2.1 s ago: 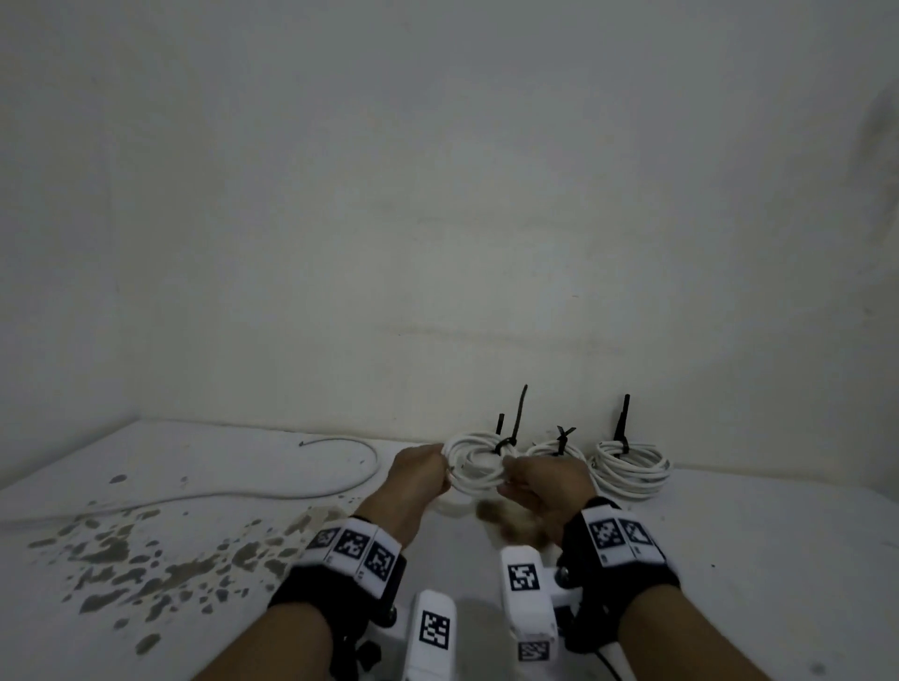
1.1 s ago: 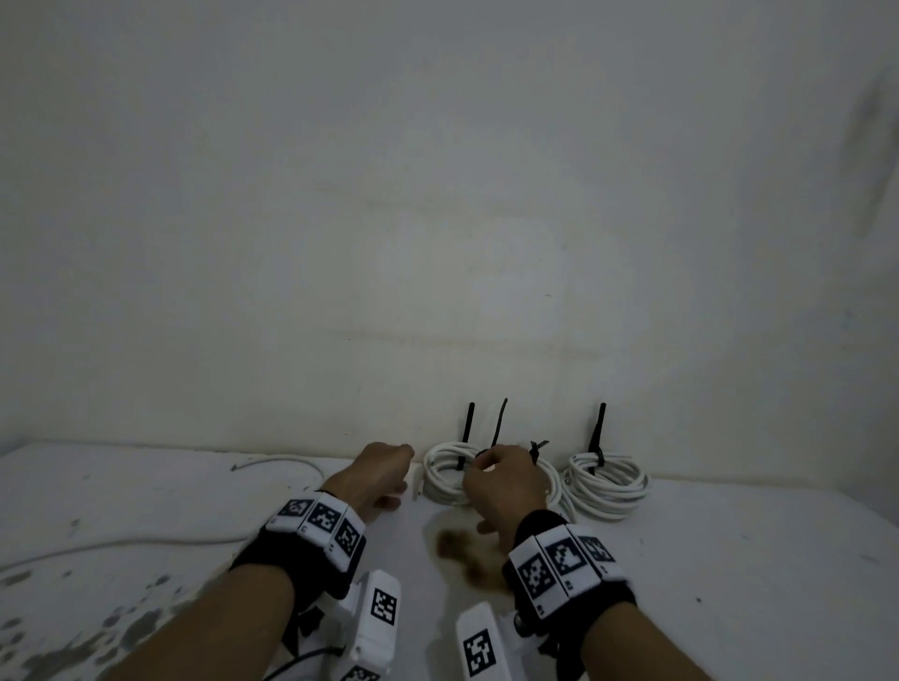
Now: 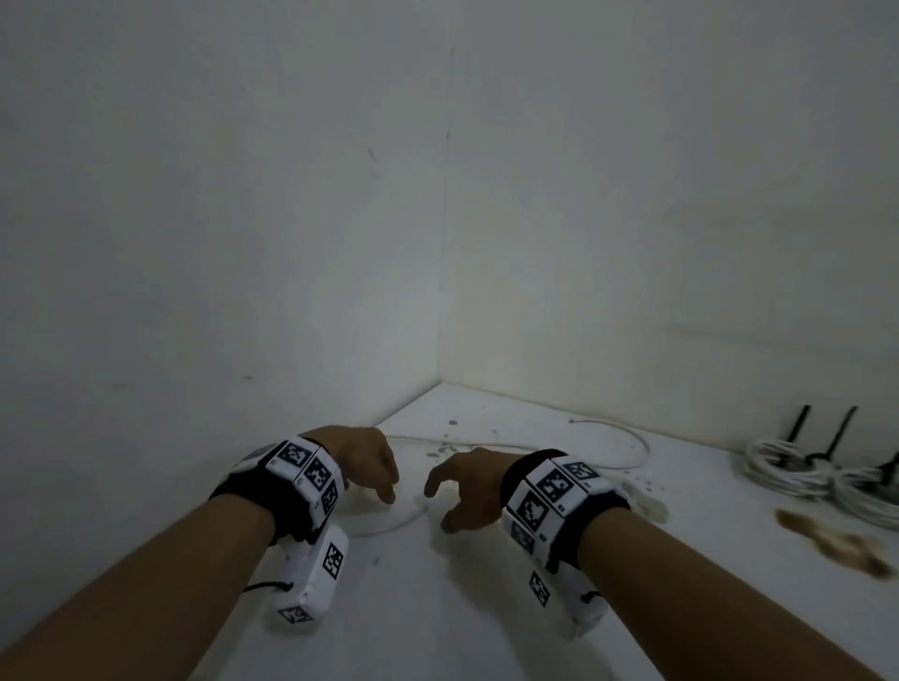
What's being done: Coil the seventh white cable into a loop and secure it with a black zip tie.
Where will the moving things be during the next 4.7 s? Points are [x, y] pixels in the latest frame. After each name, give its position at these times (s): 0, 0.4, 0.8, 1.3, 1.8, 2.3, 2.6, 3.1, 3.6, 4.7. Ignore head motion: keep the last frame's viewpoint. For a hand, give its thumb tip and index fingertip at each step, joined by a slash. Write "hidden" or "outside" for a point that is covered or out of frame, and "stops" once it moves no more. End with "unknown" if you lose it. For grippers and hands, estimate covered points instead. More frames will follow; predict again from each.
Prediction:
white cable: [492, 447] [457, 445] [414, 409] [495, 407] [640, 353] [597, 396] [688, 348] [702, 345] [703, 362] [657, 362]
left hand: [392, 497]/[395, 482] [339, 490]/[312, 473] [376, 382]/[369, 396] [594, 281]/[605, 306] [887, 140]/outside [703, 273]/[722, 311] [747, 337]/[759, 385] [742, 315]/[739, 369] [711, 358]/[725, 386] [677, 347]/[678, 378]
right hand: [444, 518]/[431, 488] [415, 528]/[412, 524] [431, 426]/[436, 439] [586, 350]/[619, 313] [683, 282]/[680, 313] [709, 422]/[726, 457] [856, 342]/[895, 373] outside outside [885, 419]/[869, 473]

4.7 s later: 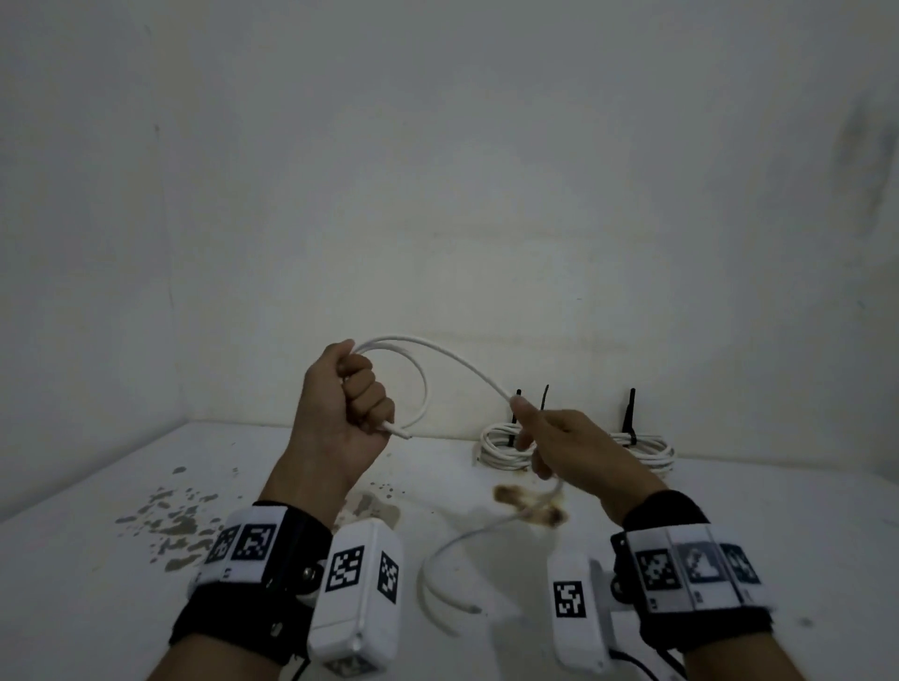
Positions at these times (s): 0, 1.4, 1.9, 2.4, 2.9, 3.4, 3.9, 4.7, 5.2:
white cable: [421, 368] [445, 367] [424, 364] [460, 384] [460, 397] [434, 386] [410, 399] [401, 381] [410, 421]
left hand: [358, 346]/[343, 377] [417, 341]/[431, 395] [366, 346]/[362, 376] [419, 357]/[403, 395] [415, 356]/[404, 397] [383, 348]/[376, 387] [323, 368]/[322, 395] [267, 374]/[281, 387] [315, 367]/[325, 382]
right hand: [513, 390]/[517, 439] [411, 449]/[418, 426] [493, 405]/[494, 407] [478, 389]/[500, 435] [478, 411]/[440, 392] [482, 398]/[484, 401] [549, 392]/[553, 385] [528, 453]/[494, 411] [496, 375]/[498, 416]

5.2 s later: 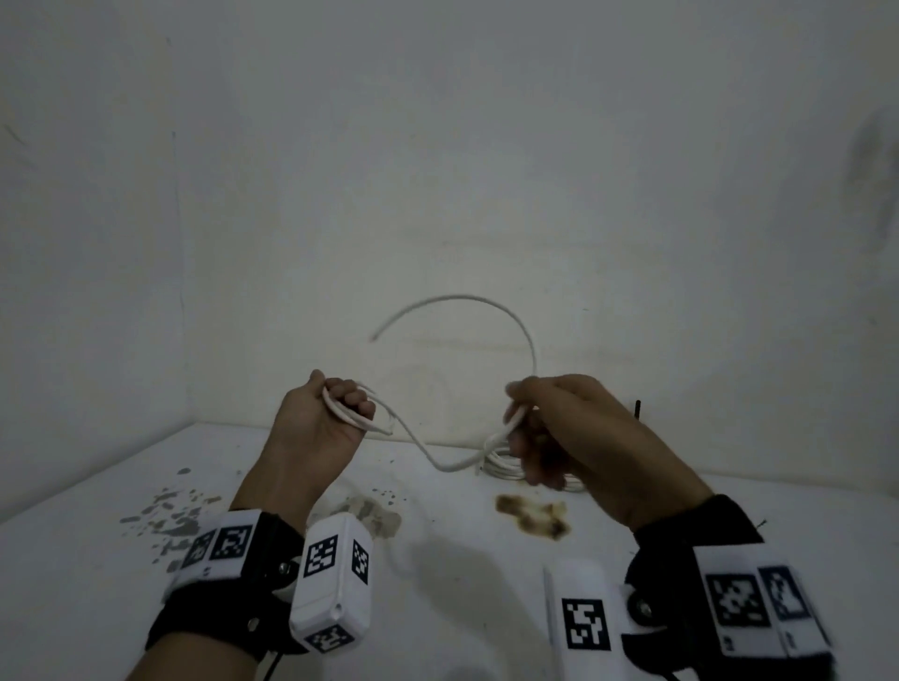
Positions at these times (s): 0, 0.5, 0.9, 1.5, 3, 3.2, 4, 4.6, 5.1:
white cable: [414, 428] [452, 446] [466, 451] [442, 438] [450, 408] [381, 411] [371, 433] [395, 432] [457, 456]
left hand: [321, 373]/[331, 388] [451, 382]/[462, 410] [468, 386]/[465, 432] [431, 369]/[392, 410] [404, 358]/[380, 396] [342, 367]/[313, 402] [327, 381]/[359, 385] [373, 380]/[400, 391] [470, 413]/[484, 442]
right hand: [501, 385]/[502, 426] [501, 360]/[486, 378] [544, 352]/[525, 379] [582, 429]/[572, 445] [447, 411]/[500, 462] [502, 431]/[568, 465] [485, 498]/[457, 522] [428, 421]/[426, 449] [474, 379]/[464, 403]

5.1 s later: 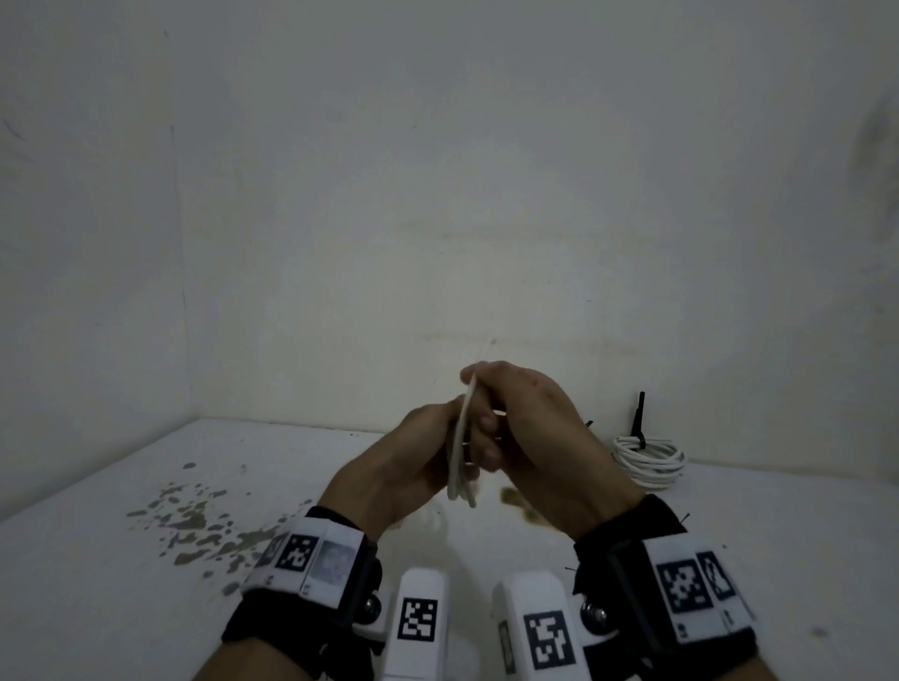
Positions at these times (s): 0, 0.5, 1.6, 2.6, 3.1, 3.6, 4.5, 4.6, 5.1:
white cable: [462, 447] [485, 453] [480, 412] [517, 472] [512, 454] [536, 513] [630, 550] [625, 548] [599, 533]
black zip tie: hidden hidden hidden hidden hidden outside [733, 570] [784, 557] [672, 536]
left hand: [474, 404]/[489, 433] [485, 386]/[474, 430] [468, 344]/[463, 398] [508, 386]/[501, 444] [502, 389]/[482, 427] [526, 449]/[512, 484] [615, 478]/[611, 520] [605, 474]/[604, 517] [578, 467]/[582, 512]
right hand: [479, 370]/[468, 394] [522, 379]/[545, 373] [491, 429]/[506, 405] [504, 390]/[527, 446] [543, 380]/[535, 425] [685, 525]/[735, 585] [756, 505]/[794, 535] [756, 499]/[788, 522] [667, 493]/[671, 511]

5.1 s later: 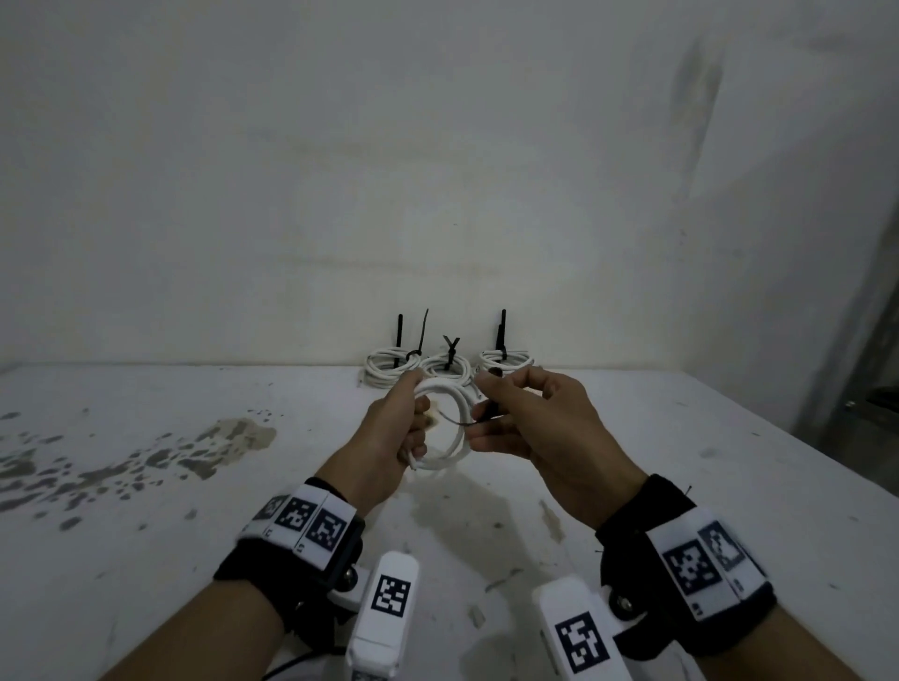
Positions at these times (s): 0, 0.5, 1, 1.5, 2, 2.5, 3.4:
white cable: [438, 424] [397, 413] [335, 398] [311, 408] [300, 406] [321, 383] [327, 360]
black zip tie: [478, 413] [411, 358] [365, 344] [349, 347] [350, 348] [348, 361] [356, 306]
left hand: [424, 372]/[422, 408] [400, 359]/[390, 378] [346, 345]/[355, 343] [333, 356]/[347, 345] [328, 352]/[342, 348] [340, 348]/[352, 344] [323, 294]/[341, 316]
right hand: [479, 381]/[483, 395] [413, 376]/[410, 369] [374, 340]/[371, 308] [362, 354]/[356, 337] [354, 358]/[355, 362] [355, 343]/[349, 354] [373, 274]/[381, 292]

